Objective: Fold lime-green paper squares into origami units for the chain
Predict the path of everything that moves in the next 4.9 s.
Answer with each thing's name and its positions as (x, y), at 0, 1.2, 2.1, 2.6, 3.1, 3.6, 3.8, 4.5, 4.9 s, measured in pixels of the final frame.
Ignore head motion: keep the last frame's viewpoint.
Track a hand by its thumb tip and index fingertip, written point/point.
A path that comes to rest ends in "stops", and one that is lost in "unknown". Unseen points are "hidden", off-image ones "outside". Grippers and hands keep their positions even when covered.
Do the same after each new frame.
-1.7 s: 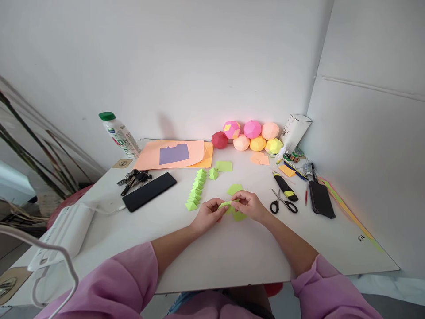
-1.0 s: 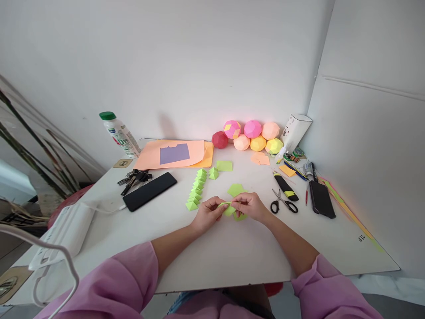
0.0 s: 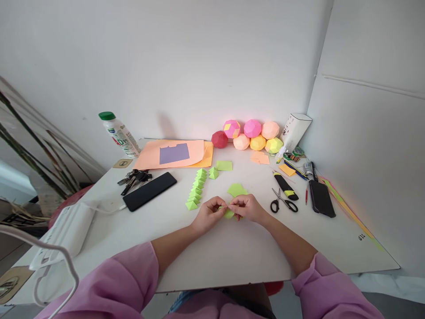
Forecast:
lime-green origami paper: (229, 213) (230, 205) (230, 205) (229, 209) (228, 204) stops
left hand: (228, 207)/(225, 209) (225, 202)/(223, 206) (225, 201)/(223, 204) (228, 208)/(227, 204) (227, 208)/(231, 198) (227, 207)/(231, 201) (227, 206)/(229, 198) (226, 205)/(229, 200) (227, 206)/(230, 203)
right hand: (229, 207)/(230, 211) (239, 196)/(238, 197) (232, 200)/(236, 203) (230, 208)/(238, 210) (231, 207)/(238, 208) (232, 204)/(236, 205) (232, 204)/(236, 206) (231, 204)/(231, 200) (232, 203)/(231, 205)

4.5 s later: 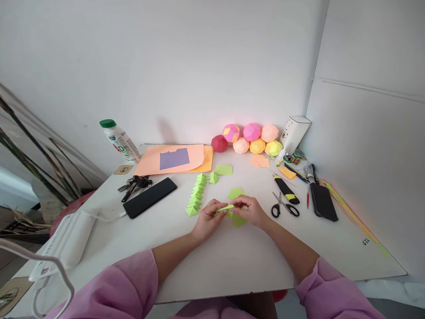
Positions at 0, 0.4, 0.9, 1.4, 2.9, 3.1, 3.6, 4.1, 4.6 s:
lime-green origami paper: (227, 208) (228, 209) (226, 210) (227, 210) (234, 212) (233, 212) (233, 216) (233, 218) (234, 219)
left hand: (226, 211)/(229, 206) (227, 211)/(231, 208) (227, 211)/(231, 211) (229, 211)/(229, 211) (221, 202)/(221, 209) (228, 209)/(229, 208) (229, 210)/(229, 210) (229, 210)/(227, 212) (229, 211)/(226, 214)

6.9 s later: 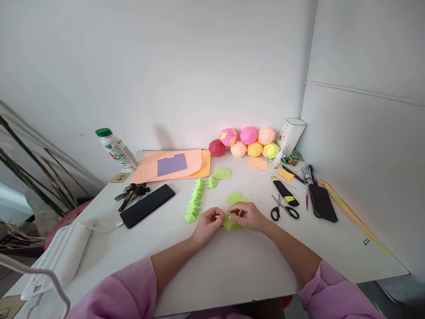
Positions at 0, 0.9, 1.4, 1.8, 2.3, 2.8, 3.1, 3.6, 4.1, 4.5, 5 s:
left hand: (226, 216)/(223, 218) (225, 211)/(224, 207) (223, 211)/(221, 208) (227, 217)/(228, 209) (227, 217)/(228, 209) (227, 217)/(226, 208) (227, 215)/(226, 209) (228, 216)/(228, 218) (227, 216)/(229, 216) (227, 216)/(227, 219) (228, 216)/(223, 223)

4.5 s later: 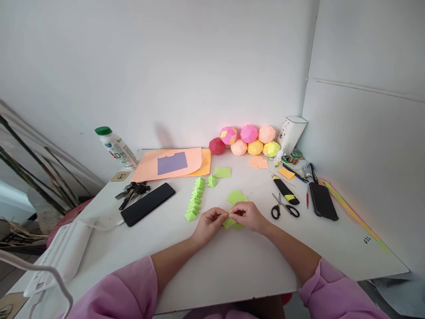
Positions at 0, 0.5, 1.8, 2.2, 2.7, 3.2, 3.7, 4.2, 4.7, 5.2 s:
lime-green origami paper: (228, 218) (229, 218) (226, 209) (226, 213) (226, 214) (227, 214) (225, 214) (223, 212) (225, 213) (230, 213)
left hand: (227, 214)/(227, 217) (229, 215)/(223, 221) (224, 210)/(218, 208) (228, 214)/(227, 208) (228, 215)/(228, 209) (229, 216)/(227, 209) (229, 215)/(227, 208) (228, 214)/(227, 207) (226, 215)/(228, 213) (225, 215)/(229, 212)
right hand: (229, 215)/(230, 218) (231, 216)/(233, 220) (231, 212)/(228, 204) (231, 212)/(228, 207) (231, 213)/(229, 209) (231, 214)/(229, 212) (231, 213)/(227, 211) (230, 216)/(226, 214) (231, 214)/(228, 216) (233, 208)/(229, 210)

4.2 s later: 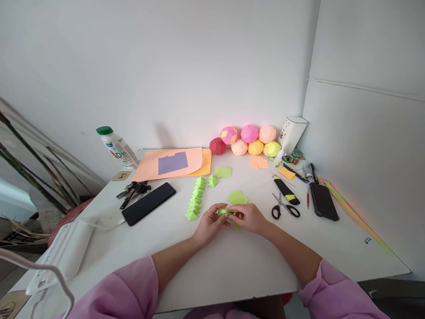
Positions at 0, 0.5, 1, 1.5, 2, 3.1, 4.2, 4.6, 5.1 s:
left hand: (228, 214)/(228, 207) (227, 214)/(229, 213) (225, 214)/(229, 212) (227, 216)/(230, 214) (226, 215)/(229, 213) (226, 213)/(227, 215) (226, 213)/(225, 220) (226, 211)/(223, 220) (227, 215)/(224, 203)
right hand: (230, 216)/(226, 214) (231, 214)/(228, 215) (233, 208)/(230, 210) (234, 214)/(231, 214) (230, 214)/(229, 216) (229, 214)/(229, 215) (231, 213)/(233, 218) (233, 210)/(234, 215) (235, 208)/(234, 212)

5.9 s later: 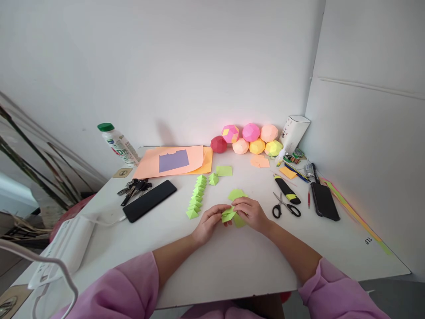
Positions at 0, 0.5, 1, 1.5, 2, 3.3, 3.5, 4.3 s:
left hand: (223, 214)/(231, 209) (227, 208)/(227, 211) (227, 212)/(227, 218) (228, 210)/(226, 218) (231, 215)/(229, 217) (228, 208)/(227, 215) (228, 209)/(230, 214) (232, 217)/(234, 219)
right hand: (238, 208)/(234, 214) (232, 210)/(233, 203) (232, 210)/(233, 211) (232, 211)/(229, 204) (231, 212)/(232, 208) (233, 216)/(227, 219) (232, 214)/(229, 218) (230, 215)/(233, 214)

